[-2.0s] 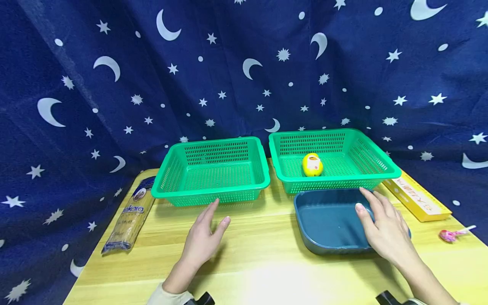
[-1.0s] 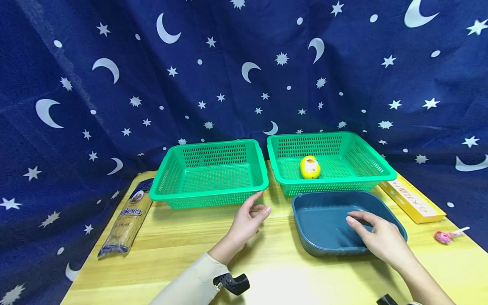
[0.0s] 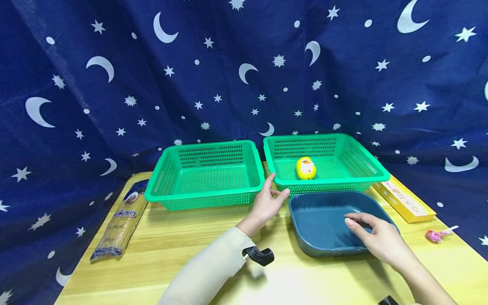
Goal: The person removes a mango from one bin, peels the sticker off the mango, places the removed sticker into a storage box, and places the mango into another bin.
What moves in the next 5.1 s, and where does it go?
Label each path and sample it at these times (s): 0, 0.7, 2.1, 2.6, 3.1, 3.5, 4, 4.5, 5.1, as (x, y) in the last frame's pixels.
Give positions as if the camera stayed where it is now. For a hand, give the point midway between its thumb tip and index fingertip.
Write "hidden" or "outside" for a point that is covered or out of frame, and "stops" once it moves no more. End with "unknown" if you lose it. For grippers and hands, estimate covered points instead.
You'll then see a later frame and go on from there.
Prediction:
left hand: (288, 181) (291, 175) (296, 175) stops
right hand: (353, 222) (353, 223) (349, 222) (352, 198) (341, 161) (334, 154) (322, 148) (319, 149) (316, 158)

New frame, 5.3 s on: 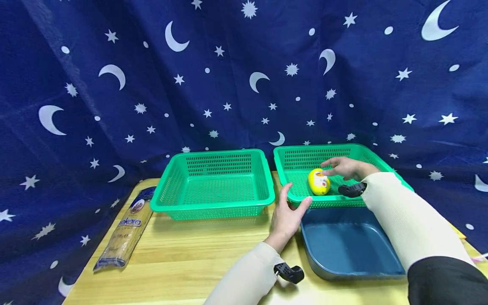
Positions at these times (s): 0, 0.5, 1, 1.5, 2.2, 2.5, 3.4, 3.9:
yellow mango: (319, 182) (319, 182) (318, 182) (318, 182) (317, 183) (317, 181) (326, 177) (332, 177)
white fruit sticker: (321, 179) (321, 179) (320, 179) (320, 180) (317, 179) (317, 177) (327, 174) (332, 174)
right hand: (329, 171) (328, 174) (325, 177) (323, 179) (320, 181) (318, 181) (328, 175) (333, 174)

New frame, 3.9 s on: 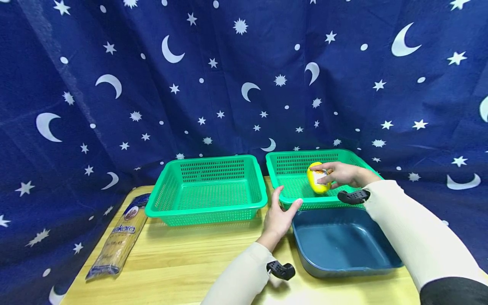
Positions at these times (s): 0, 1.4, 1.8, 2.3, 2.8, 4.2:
yellow mango: (319, 178) (320, 188) (322, 198) (313, 210) (294, 230) (256, 258)
white fruit sticker: (319, 175) (321, 185) (324, 197) (317, 210) (299, 230) (259, 254)
left hand: (298, 193) (298, 193) (297, 193) (295, 216) (283, 233) (258, 251)
right hand: (321, 177) (322, 188) (324, 199) (317, 212) (300, 232) (255, 260)

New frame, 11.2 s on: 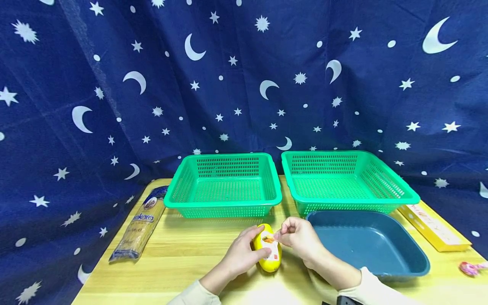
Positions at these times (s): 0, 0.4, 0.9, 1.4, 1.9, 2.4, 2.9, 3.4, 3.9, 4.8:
white fruit sticker: (270, 246) (270, 243) (269, 244) (270, 243) (285, 236) (321, 231) (333, 232) (327, 237) (328, 242) (328, 243)
right hand: (284, 239) (276, 241) (278, 239) (284, 234) (295, 230) (329, 225) (340, 224) (336, 230) (336, 236) (336, 239)

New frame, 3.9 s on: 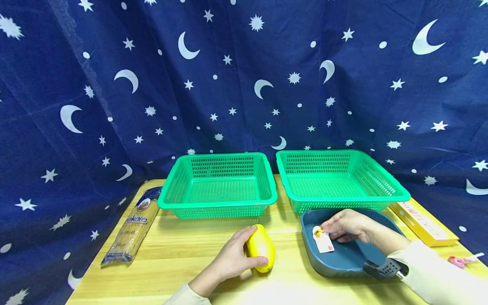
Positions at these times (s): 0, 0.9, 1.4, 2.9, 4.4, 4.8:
right hand: (331, 234) (331, 237) (330, 239) (333, 244) (332, 242) (320, 236)

